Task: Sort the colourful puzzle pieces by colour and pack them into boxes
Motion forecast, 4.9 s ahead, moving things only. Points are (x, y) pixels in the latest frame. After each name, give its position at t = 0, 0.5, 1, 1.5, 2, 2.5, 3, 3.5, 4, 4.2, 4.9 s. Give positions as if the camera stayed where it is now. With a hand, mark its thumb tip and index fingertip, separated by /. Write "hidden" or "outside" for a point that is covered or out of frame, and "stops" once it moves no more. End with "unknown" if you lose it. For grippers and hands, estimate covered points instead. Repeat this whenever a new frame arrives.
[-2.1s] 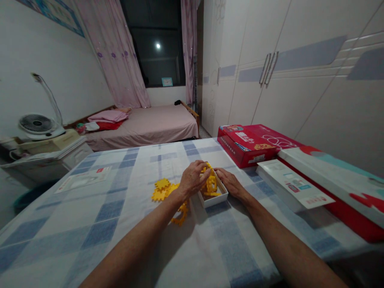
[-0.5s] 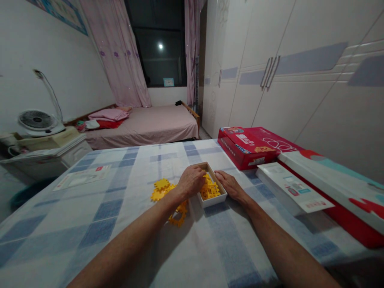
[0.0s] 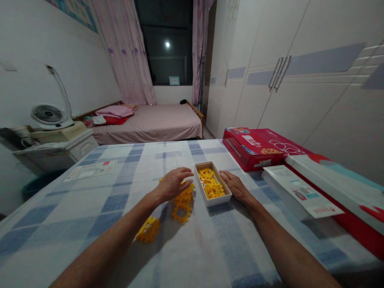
yellow gear-shaped puzzle piece: (169, 184) (170, 187) (192, 171) (208, 176) stops
solid yellow puzzle piece: (181, 189) (181, 189) (181, 189) (181, 189) (181, 189) (181, 189) (183, 189) (186, 183) (193, 172) (213, 184) (215, 189)
left hand: (192, 181)/(194, 177) (167, 191)/(172, 185) (196, 173)/(195, 174) (202, 171)/(207, 170) (176, 199)/(179, 186) (171, 192)/(174, 182) (187, 184)/(189, 178) (188, 191)/(187, 178) (201, 177)/(202, 172) (215, 182)/(217, 174) (188, 188)/(189, 182)

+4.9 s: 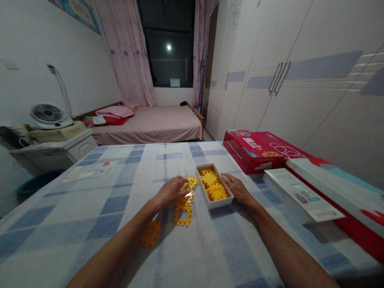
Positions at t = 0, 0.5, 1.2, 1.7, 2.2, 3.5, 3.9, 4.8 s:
yellow cut-out puzzle piece: (191, 182) (188, 183) (214, 190) stops
yellow cut-out puzzle piece: (185, 198) (185, 198) (185, 198) (185, 198) (187, 196) (210, 179) stops
left hand: (188, 190)/(190, 184) (190, 188)/(190, 175) (209, 192)/(220, 180) (192, 202)/(197, 187) (185, 201)/(189, 196) (208, 180)/(213, 175) (207, 176)/(212, 174) (189, 189)/(194, 180)

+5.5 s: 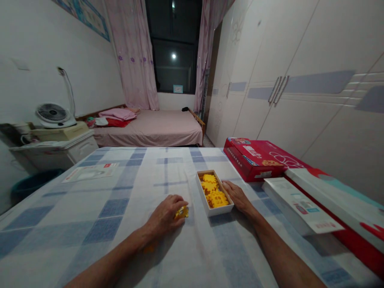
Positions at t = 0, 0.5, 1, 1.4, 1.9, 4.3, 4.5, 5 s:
yellow square frame puzzle piece: (181, 212) (195, 195) (211, 183) hidden hidden hidden hidden hidden
yellow window puzzle piece: (149, 246) (149, 246) (149, 246) (153, 236) (182, 209) hidden hidden hidden
left hand: (180, 218)/(188, 205) (198, 202)/(204, 189) (208, 188)/(209, 176) (145, 250)/(163, 222) (184, 218)/(193, 200) (103, 168)/(104, 170) (107, 166)/(104, 168) (105, 162)/(102, 167)

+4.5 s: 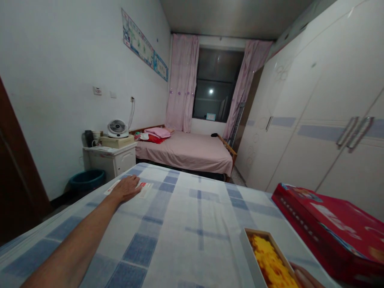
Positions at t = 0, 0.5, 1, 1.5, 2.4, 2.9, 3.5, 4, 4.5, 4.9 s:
small white cardboard box: (270, 262) (270, 262) (270, 262) (270, 262) outside outside outside outside stops
white light bulb packaging card: (131, 189) (129, 190) (131, 193) hidden outside outside outside outside stops
left hand: (142, 185)/(139, 186) (143, 181)/(138, 185) (147, 174)/(143, 179) (282, 284)/(306, 271) (277, 285)/(266, 255) unknown

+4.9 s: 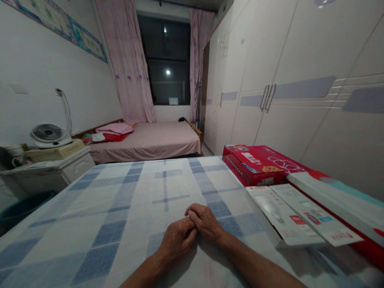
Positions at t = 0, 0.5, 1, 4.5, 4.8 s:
small white cardboard box: (276, 226) (276, 226) (276, 226) (61, 213) (72, 207)
white light bulb packaging card: (283, 214) (283, 214) (283, 214) hidden (192, 215)
heap of yellow puzzle pieces: hidden hidden hidden (83, 228) (100, 205)
left hand: (193, 231)/(199, 235) (194, 231)/(199, 235) (197, 227)/(199, 235) (82, 198)/(68, 195) (76, 197)/(97, 193)

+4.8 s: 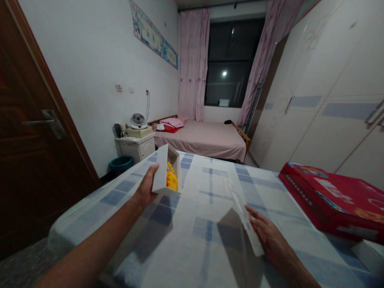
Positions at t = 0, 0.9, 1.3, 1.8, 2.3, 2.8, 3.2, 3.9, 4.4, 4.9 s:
small white cardboard box: (167, 171) (147, 171) (147, 173) (150, 177) (164, 174) (222, 222) (219, 214) (171, 156) (175, 161) (175, 161)
white light bulb packaging card: (246, 218) (241, 221) (237, 225) (235, 230) (236, 224) (232, 221) (220, 208) (172, 150) (177, 154) (177, 154)
heap of yellow puzzle pieces: (172, 177) (157, 184) (156, 185) (154, 187) (154, 186) stops
left hand: (163, 166)/(171, 168) (149, 164)/(151, 170) (153, 168)/(147, 166) (157, 173)/(151, 162) (155, 165)/(165, 168) (220, 204)/(223, 203) (213, 204)/(212, 197) (171, 149)/(170, 149) (197, 174)/(197, 171) (225, 231)/(227, 224)
right hand: (247, 215)/(242, 207) (246, 217)/(245, 206) (244, 219)/(243, 208) (241, 221)/(240, 210) (241, 217)/(239, 208) (240, 219)/(240, 207) (242, 216)/(242, 208) unknown

